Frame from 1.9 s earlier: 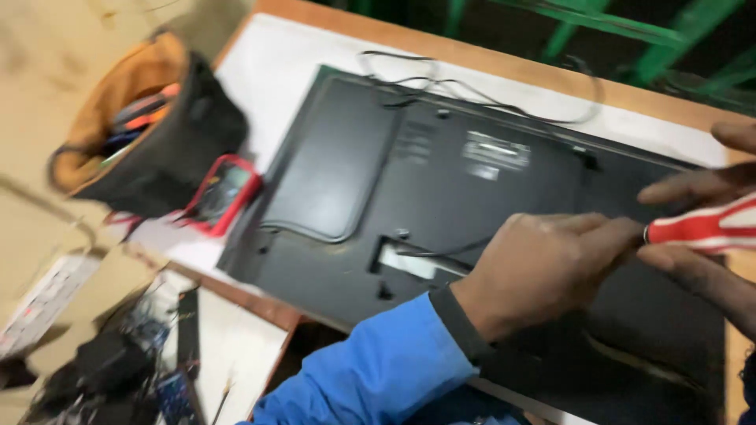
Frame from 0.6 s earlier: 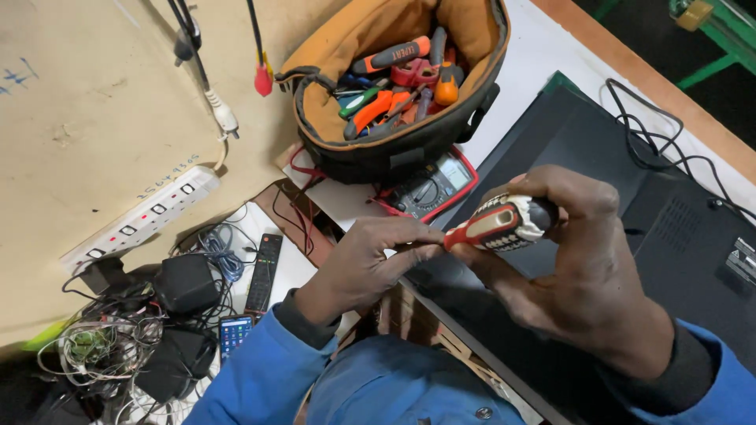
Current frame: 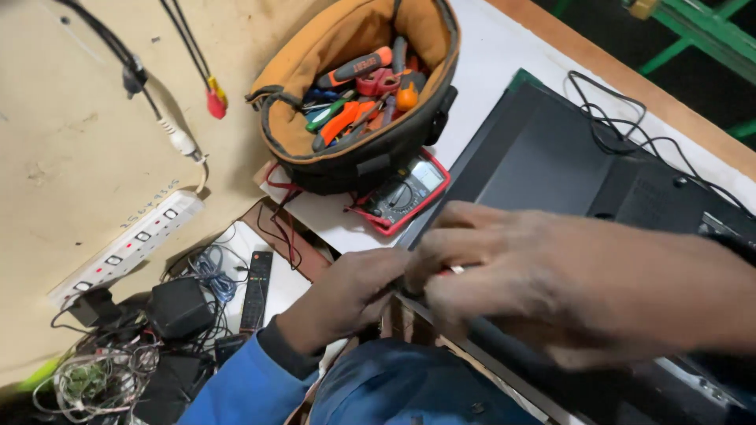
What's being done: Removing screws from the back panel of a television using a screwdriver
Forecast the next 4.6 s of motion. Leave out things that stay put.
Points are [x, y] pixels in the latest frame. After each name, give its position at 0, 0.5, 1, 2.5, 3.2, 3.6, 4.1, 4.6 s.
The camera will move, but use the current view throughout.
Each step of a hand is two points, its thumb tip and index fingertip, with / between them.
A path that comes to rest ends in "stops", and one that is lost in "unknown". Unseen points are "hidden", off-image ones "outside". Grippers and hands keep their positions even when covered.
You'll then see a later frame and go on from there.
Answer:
screwdriver with stars-and-stripes handle: [449, 272] [432, 264] [451, 232] [316, 198] outside outside outside outside
left hand: [396, 283]/[409, 279] [397, 294]/[417, 266] [405, 264]/[408, 254] [449, 236]/[441, 238] outside outside outside outside
right hand: [493, 317]/[443, 323] [432, 304]/[410, 265] [406, 280]/[412, 176] [453, 284]/[446, 229] outside outside outside outside

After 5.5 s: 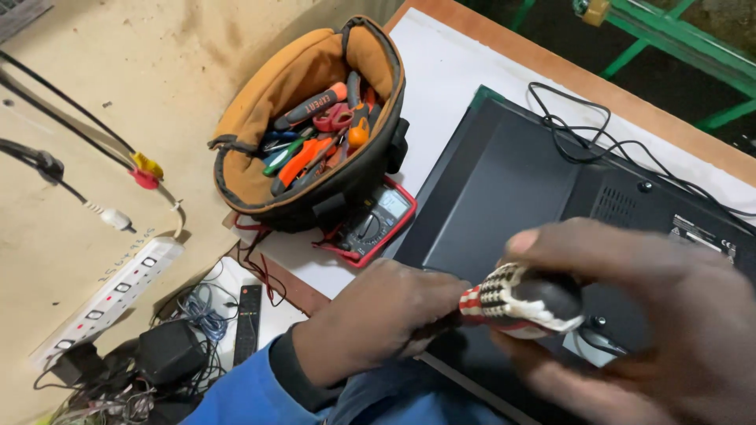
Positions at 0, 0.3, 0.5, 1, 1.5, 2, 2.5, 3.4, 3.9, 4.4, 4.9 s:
screwdriver with stars-and-stripes handle: [510, 301] [511, 305] [507, 310] [528, 328] [548, 322] [570, 316] [573, 316] [554, 297] [539, 283] [527, 282] [373, 215]
left hand: [431, 328]/[467, 311] [419, 338]/[460, 315] [417, 343]/[462, 320] [431, 337]/[472, 325] [435, 348]/[489, 330] [445, 331]/[473, 324] [453, 331]/[484, 320] [471, 316]/[472, 317] [469, 308]/[457, 304] [442, 328]/[447, 318] [496, 277]/[484, 275]
right hand: [504, 343]/[518, 232] [486, 333]/[526, 266] [501, 344]/[515, 290] [577, 368]/[507, 353] [640, 413]/[571, 416] [726, 332]/[575, 350] [749, 365]/[586, 329] [557, 410]/[555, 281] [510, 367]/[508, 261] [499, 356]/[501, 271] [478, 311]/[451, 273]

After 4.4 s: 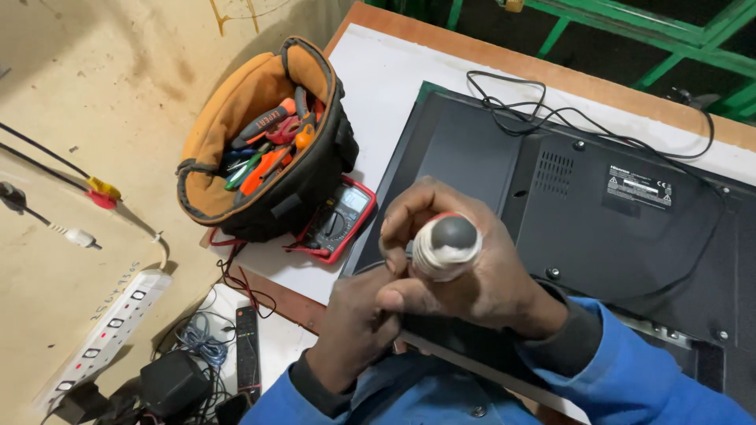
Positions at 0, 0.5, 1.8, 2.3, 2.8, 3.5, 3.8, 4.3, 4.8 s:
screwdriver with stars-and-stripes handle: [443, 248] [288, 209] [431, 217] [443, 218] [463, 214] [453, 206] [437, 216] [397, 213] [394, 209]
left hand: [394, 308]/[398, 298] [406, 245]/[398, 246] [415, 264]/[422, 255] [426, 254]/[424, 248] [421, 258]/[432, 254] [406, 266]/[405, 260] [404, 267]/[395, 273] [387, 277]/[401, 267] [386, 282]/[385, 276]
right hand: [387, 302]/[391, 235] [410, 282]/[388, 255] [461, 163]/[413, 195] [467, 188]/[415, 192] [404, 224]/[415, 204] [383, 228]/[400, 216] [384, 243]/[399, 223] [379, 237]/[408, 234] [390, 232]/[417, 233]

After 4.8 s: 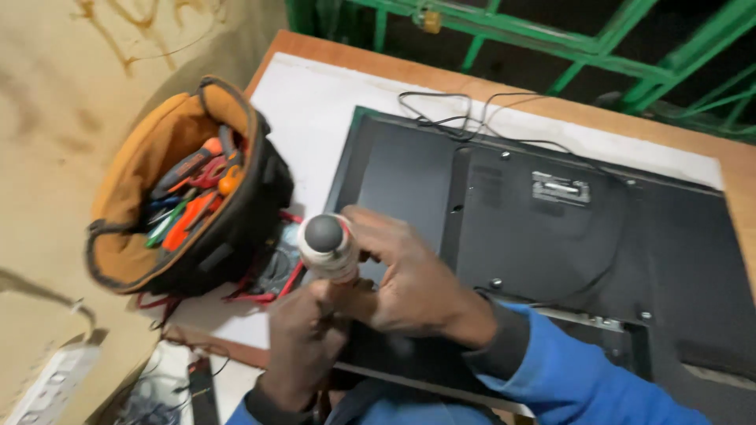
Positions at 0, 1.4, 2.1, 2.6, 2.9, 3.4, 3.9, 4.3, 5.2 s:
screwdriver with stars-and-stripes handle: [328, 248] [278, 202] [430, 191] [690, 204] [708, 196] [587, 159] [428, 209] [533, 272] [561, 318]
left hand: [336, 319]/[333, 315] [399, 237]/[387, 251] [513, 221]/[519, 235] outside outside [664, 240]/[652, 236] [508, 274]/[505, 279] [517, 326]/[517, 328] [519, 346]/[512, 340]
right hand: [314, 286]/[347, 279] [404, 234]/[413, 294] [576, 251]/[561, 273] outside outside unknown

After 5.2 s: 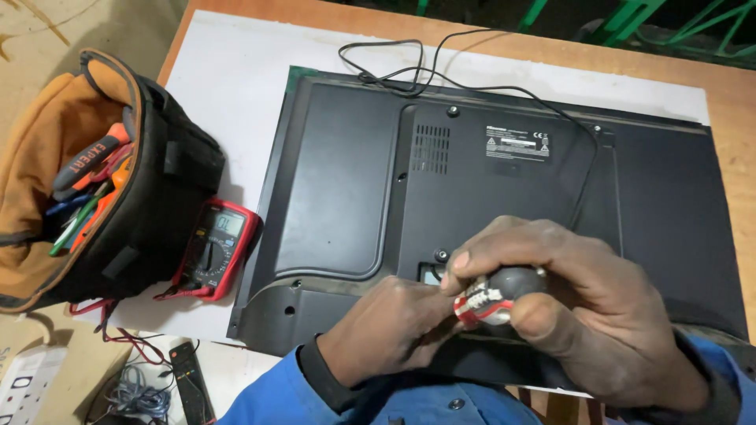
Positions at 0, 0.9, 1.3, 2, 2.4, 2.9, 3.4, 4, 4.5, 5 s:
screwdriver with stars-and-stripes handle: [490, 297] [523, 343] [500, 331] [496, 336] [508, 365] [691, 355] [638, 338] [602, 393] [585, 395] [551, 337]
left hand: [461, 323]/[456, 316] [462, 358]/[446, 349] [443, 335]/[429, 350] [455, 341]/[440, 340] [454, 354]/[433, 358] [463, 349]/[443, 308] [464, 355]/[426, 325] [461, 353]/[424, 324] [450, 389]/[495, 344] [468, 371]/[493, 329]
right hand: [529, 309]/[465, 266] [635, 316]/[558, 380] [661, 323]/[538, 353] [651, 418]/[549, 331] [636, 359]/outside outside/[661, 351] [722, 343]/[641, 341] outside [667, 382]/outside [681, 372]/[527, 347]

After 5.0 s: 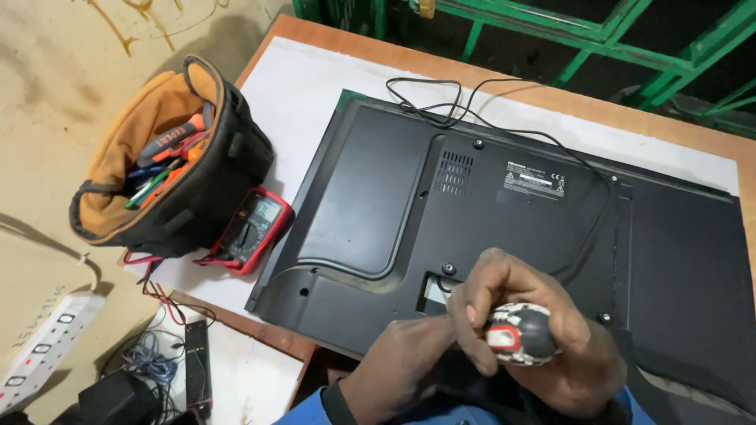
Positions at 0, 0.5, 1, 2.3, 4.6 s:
screwdriver with stars-and-stripes handle: [514, 334] [498, 333] [488, 311] [491, 312] [602, 248]
left hand: [445, 372]/[474, 336] [454, 355]/[454, 345] [465, 331]/[455, 338] [436, 353]/[453, 335] [687, 309]/[687, 304]
right hand: [568, 319]/[480, 320] [529, 308]/[458, 333] [531, 306]/[470, 293] [451, 344]/[450, 318] outside

